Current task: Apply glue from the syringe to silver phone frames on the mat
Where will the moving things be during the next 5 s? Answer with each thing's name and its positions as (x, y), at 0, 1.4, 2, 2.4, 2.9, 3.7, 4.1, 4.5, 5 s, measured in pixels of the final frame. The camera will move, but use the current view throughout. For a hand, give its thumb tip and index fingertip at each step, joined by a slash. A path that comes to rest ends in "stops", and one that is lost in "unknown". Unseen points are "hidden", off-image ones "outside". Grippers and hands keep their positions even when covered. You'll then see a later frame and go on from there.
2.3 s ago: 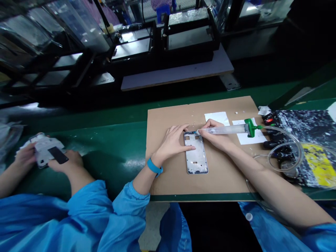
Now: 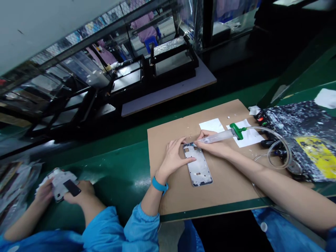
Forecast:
clear glue syringe with green cap: (219, 137) (217, 138) (216, 138) (216, 138) (216, 137) (229, 133) (253, 122) (242, 109) (251, 106)
silver phone frame: (197, 164) (198, 166) (199, 166) (200, 166) (204, 168) (194, 131) (182, 99) stops
left hand: (196, 159)/(188, 138) (196, 158)/(189, 138) (196, 159)/(188, 138) (196, 159)/(188, 139) (196, 159)/(187, 139) (173, 139)/(163, 127) (173, 141)/(170, 138) stops
right hand: (194, 143)/(201, 143) (192, 143)/(200, 144) (192, 143)/(200, 144) (192, 142)/(200, 144) (192, 143)/(200, 144) (200, 131)/(206, 136) (218, 119)/(226, 126) (219, 120)/(230, 123) (226, 119)/(237, 122)

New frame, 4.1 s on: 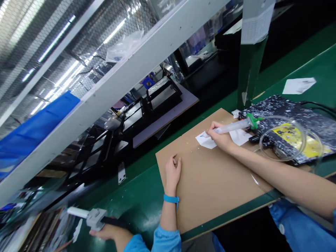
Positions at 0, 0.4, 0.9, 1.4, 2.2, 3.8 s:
clear glue syringe with green cap: (233, 127) (223, 118) (227, 115) (223, 118) (229, 118) (217, 121)
silver phone frame: (122, 172) (122, 172) (122, 172) (122, 172) (124, 167) (206, 154)
left hand: (179, 158)/(177, 156) (179, 158)/(178, 155) (180, 159)/(179, 156) (181, 159)/(179, 155) (146, 170)/(138, 167) (180, 151)/(171, 148)
right hand: (205, 131)/(214, 135) (209, 131)/(218, 131) (214, 129)/(222, 129) (213, 130)/(221, 130) (214, 129)/(222, 130) (202, 127)/(210, 127)

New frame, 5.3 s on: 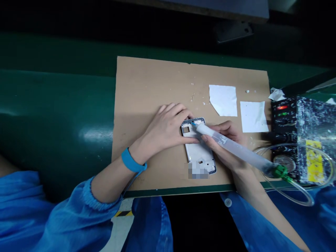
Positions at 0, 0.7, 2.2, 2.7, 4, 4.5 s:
right hand: (200, 138)/(209, 134) (201, 138)/(209, 133) (204, 134)/(215, 134) stops

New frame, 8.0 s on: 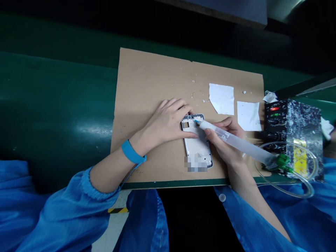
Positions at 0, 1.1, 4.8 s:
silver phone frame: (197, 142) (197, 142) (246, 17)
left hand: (194, 135)/(190, 119) (196, 135)/(191, 119) (121, 84)/(94, 58)
right hand: (204, 129)/(214, 131) (202, 130)/(213, 131) (230, 129)/(230, 126)

